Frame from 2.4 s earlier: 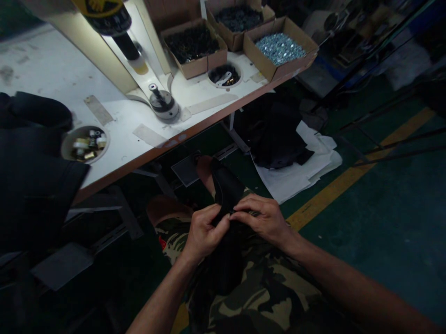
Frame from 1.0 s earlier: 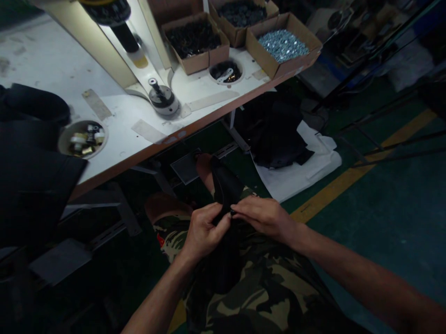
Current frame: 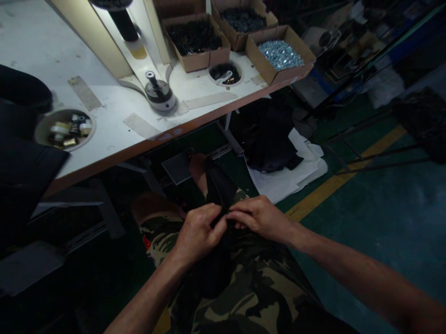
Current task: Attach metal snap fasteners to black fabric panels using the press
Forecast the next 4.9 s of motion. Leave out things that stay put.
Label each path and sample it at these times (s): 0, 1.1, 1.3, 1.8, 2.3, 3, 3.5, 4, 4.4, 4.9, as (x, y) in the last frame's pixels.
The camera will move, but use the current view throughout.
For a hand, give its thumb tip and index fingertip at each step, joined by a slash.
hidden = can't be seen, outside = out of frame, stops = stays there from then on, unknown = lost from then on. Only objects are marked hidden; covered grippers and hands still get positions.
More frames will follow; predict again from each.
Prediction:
black fabric panel: (217, 248) (213, 251) (213, 251) (215, 252) (212, 255) (211, 258) (209, 261) stops
right hand: (229, 218)/(227, 221) (232, 218)/(228, 212) (228, 215)/(229, 213) (230, 217)/(229, 211) (234, 221)/(230, 210) (230, 218)/(230, 217) (230, 218)/(229, 214) (228, 219)/(227, 216) (230, 220)/(229, 212) (231, 221)/(227, 211)

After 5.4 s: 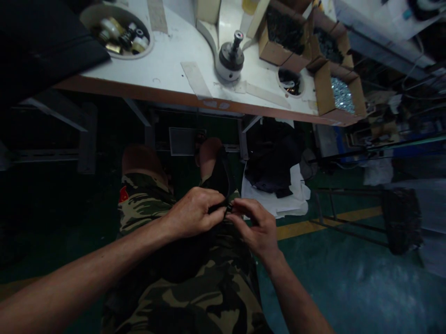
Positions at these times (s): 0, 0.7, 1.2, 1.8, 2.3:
left hand: (224, 209)/(216, 216) (225, 210)/(218, 216) (226, 209)/(216, 215) (225, 204)/(215, 212) (221, 202)/(220, 207)
right hand: (233, 217)/(232, 204) (229, 212)/(227, 210) (230, 211)/(230, 206) (230, 209)/(230, 203) (232, 207)/(230, 200)

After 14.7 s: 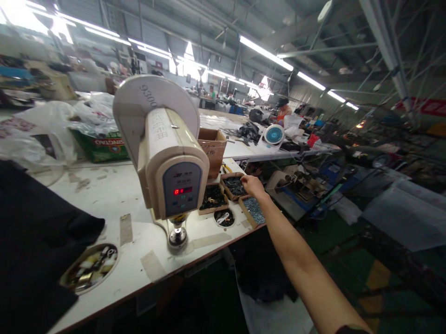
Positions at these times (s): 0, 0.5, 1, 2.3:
small dark snap fastener: hidden hidden (237, 180) (178, 232)
right hand: (241, 183)/(239, 182) (237, 189)/(238, 189) (236, 181)/(238, 181) (176, 238)/(180, 233)

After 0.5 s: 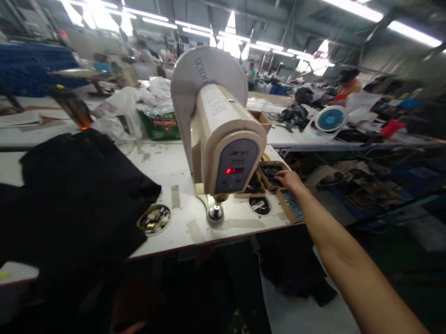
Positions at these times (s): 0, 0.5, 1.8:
small dark snap fastener: hidden (277, 168) (216, 208)
right hand: (274, 178)/(274, 178) (275, 169)/(277, 169) (214, 214)/(217, 210)

